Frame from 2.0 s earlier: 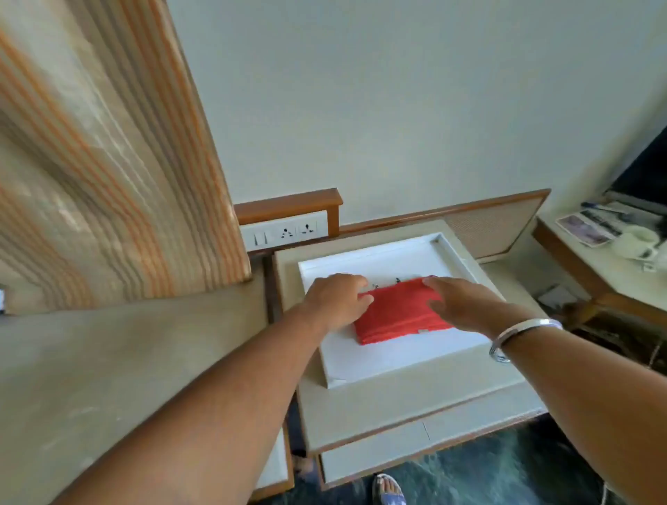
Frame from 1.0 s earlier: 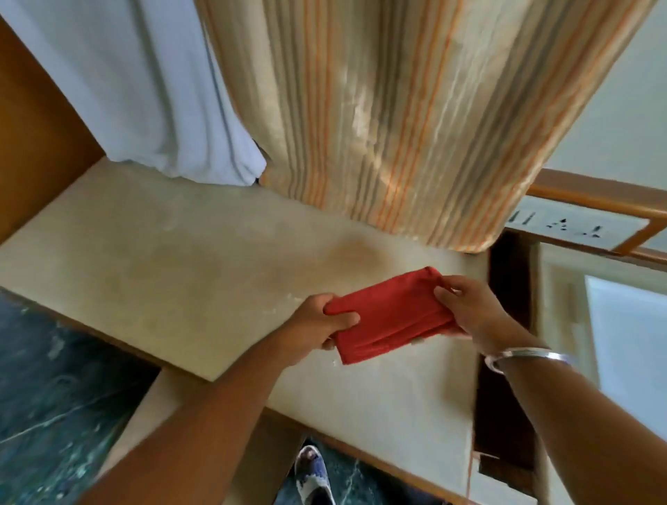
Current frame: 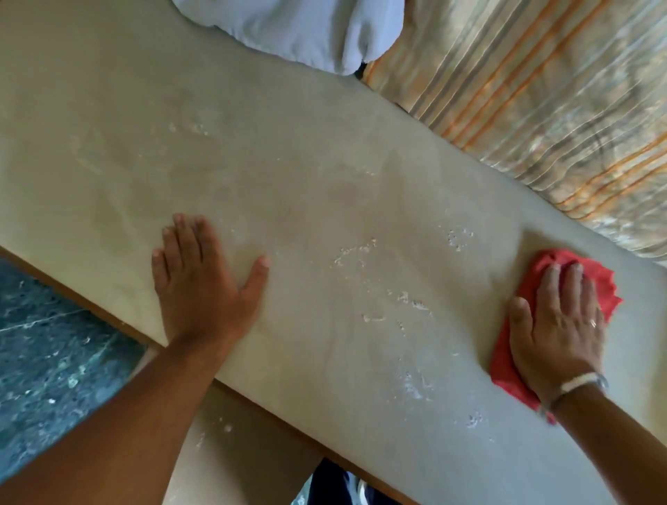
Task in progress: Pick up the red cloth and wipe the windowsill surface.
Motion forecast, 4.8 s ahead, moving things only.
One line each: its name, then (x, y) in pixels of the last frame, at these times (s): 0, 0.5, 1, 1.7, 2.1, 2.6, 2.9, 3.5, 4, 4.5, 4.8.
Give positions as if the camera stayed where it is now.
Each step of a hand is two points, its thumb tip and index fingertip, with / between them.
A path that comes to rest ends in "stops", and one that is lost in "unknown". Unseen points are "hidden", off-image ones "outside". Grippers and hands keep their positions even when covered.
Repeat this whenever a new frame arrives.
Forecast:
red cloth: (550, 325) (428, 328) (418, 373) (482, 365) (552, 445) (466, 442) (640, 476) (482, 429) (402, 349) (280, 308) (365, 159)
left hand: (260, 257)/(193, 219) (259, 256)/(193, 218) (251, 258)/(194, 219) (251, 259)/(194, 218) (335, 312)/(289, 244) (341, 304)/(306, 244) (339, 303)/(304, 244) (317, 301)/(299, 244) (169, 203)/(99, 167) (148, 208)/(109, 172) (148, 208)/(112, 173)
right hand: (517, 298)/(553, 268) (416, 345)/(390, 303) (399, 391)/(377, 343) (447, 367)/(445, 318) (517, 443)/(520, 388) (431, 461)/(431, 401) (593, 445)/(615, 397) (460, 441)/(444, 385) (372, 349)/(369, 304) (264, 335)/(239, 290) (331, 153)/(333, 125)

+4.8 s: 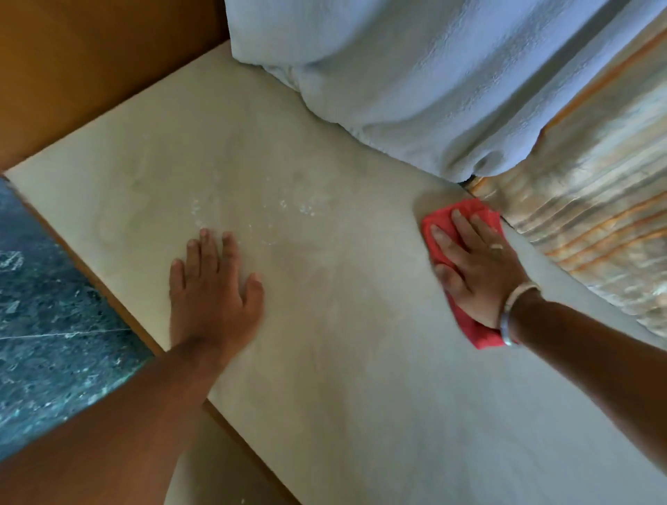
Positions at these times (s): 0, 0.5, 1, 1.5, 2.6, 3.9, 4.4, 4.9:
red cloth: (469, 266) (437, 312) (236, 195) (306, 158) (295, 198) (466, 441) outside outside
left hand: (250, 277)/(224, 237) (250, 272)/(218, 228) (114, 175)/(85, 156) (114, 177)/(86, 156) (111, 178)/(87, 155) (330, 335)/(302, 280) (477, 434)/(463, 361) (472, 432)/(467, 361)
right hand: (437, 256)/(436, 224) (409, 316)/(399, 276) (209, 211)/(194, 176) (274, 155)/(275, 129) (264, 193)/(271, 161) (426, 451)/(430, 383) outside outside

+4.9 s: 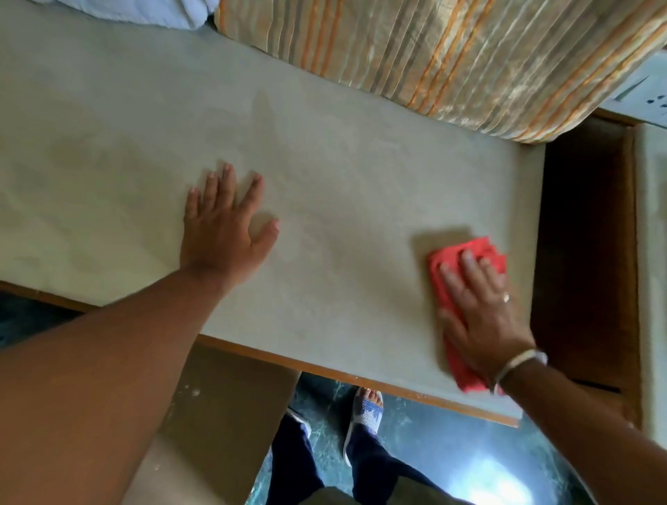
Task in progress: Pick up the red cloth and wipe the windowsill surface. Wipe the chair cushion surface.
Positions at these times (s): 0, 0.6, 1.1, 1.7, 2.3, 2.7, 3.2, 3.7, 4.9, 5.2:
red cloth: (472, 307) (455, 412) (259, 391) (60, 344) (213, 354) (173, 335) (186, 400) (203, 448) (178, 410) (178, 397)
left hand: (272, 223)/(254, 175) (273, 224)/(255, 177) (139, 225)/(125, 191) outside (77, 423)/(50, 416) (97, 418)/(69, 416) stops
right hand: (438, 308)/(442, 261) (450, 445)/(422, 394) (270, 423)/(239, 374) (56, 360)/outside (204, 344)/(200, 323) (165, 328)/(154, 305) (179, 379)/(167, 385) (198, 447)/(183, 452) (172, 408)/(150, 398) (182, 394)/(160, 383)

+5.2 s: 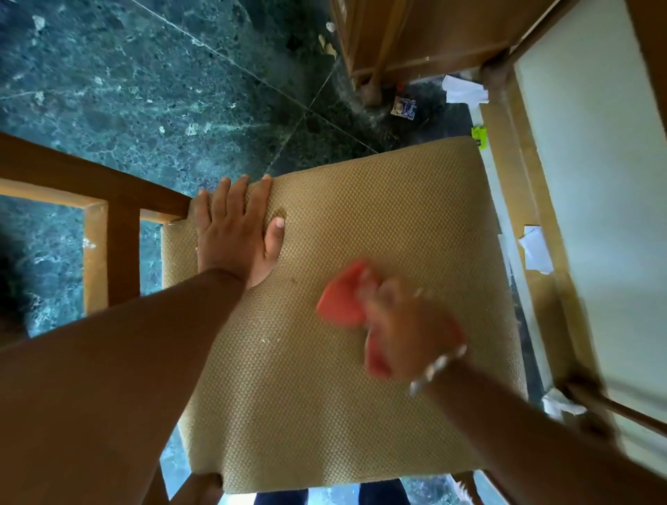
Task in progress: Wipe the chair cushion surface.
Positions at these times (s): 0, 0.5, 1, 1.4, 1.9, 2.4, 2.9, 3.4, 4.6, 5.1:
red cloth: (370, 314) (372, 364) (341, 406) (383, 335) (280, 373) (272, 468) (254, 343) (353, 240) (430, 231) (424, 317)
left hand: (277, 217)/(259, 181) (277, 216)/(260, 181) (275, 217)/(259, 182) (276, 216)/(260, 180) (272, 207)/(269, 172) (273, 203)/(270, 171) (260, 186)/(265, 186) (274, 338)/(206, 328) (275, 248)/(222, 212) (291, 223)/(275, 183)
right hand: (377, 316)/(372, 274) (356, 372)/(341, 333) (418, 254)/(425, 246) (375, 349)/(369, 308) (270, 382)/(245, 354) (270, 469)/(247, 446) (262, 342)/(238, 313) (336, 216)/(337, 186) (427, 211)/(430, 180) (435, 306)/(427, 273)

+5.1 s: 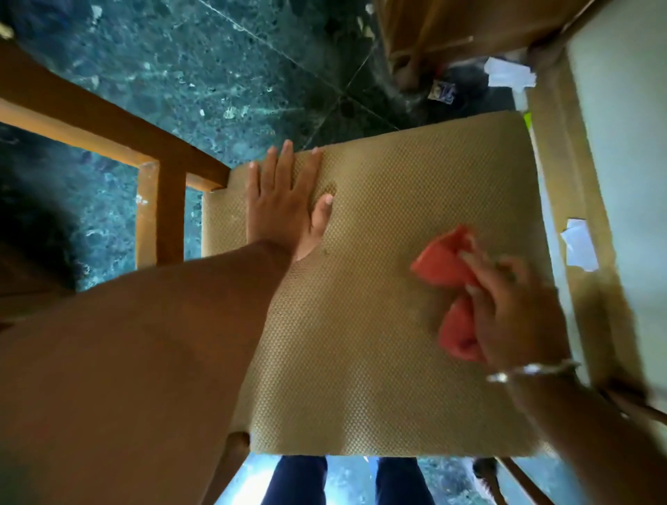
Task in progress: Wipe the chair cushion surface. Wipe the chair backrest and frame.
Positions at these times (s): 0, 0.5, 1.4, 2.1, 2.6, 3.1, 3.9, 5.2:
red cloth: (459, 292) (342, 452) (361, 324) (461, 326) (382, 408) (425, 327) (469, 467) hidden
left hand: (326, 195)/(312, 155) (323, 193)/(311, 156) (320, 192)/(310, 154) (321, 193)/(309, 156) (321, 193)/(309, 156) (320, 194)/(308, 156) (360, 104)/outside unknown
right hand: (471, 281)/(465, 247) (337, 452)/(317, 429) (359, 325)/(346, 293) (467, 307)/(447, 278) (383, 420)/(365, 376) (422, 295)/(412, 267) (469, 436)/(435, 380) unknown

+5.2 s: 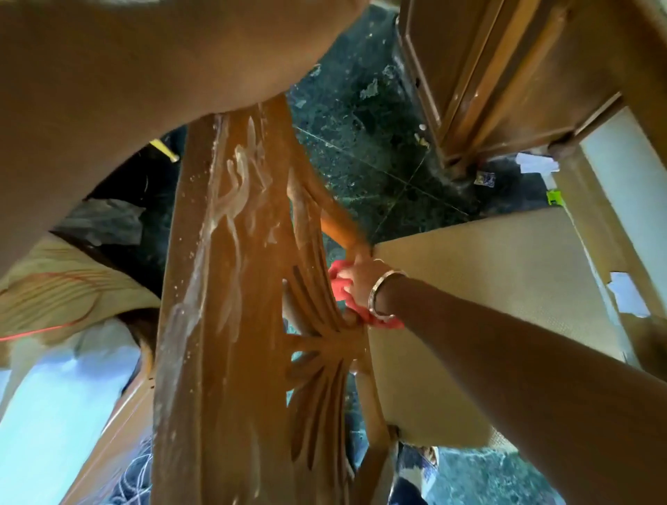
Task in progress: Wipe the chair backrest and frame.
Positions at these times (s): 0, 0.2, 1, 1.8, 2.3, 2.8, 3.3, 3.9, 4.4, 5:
red cloth: hidden hidden hidden outside outside (272, 393) outside outside (246, 453) (208, 354)

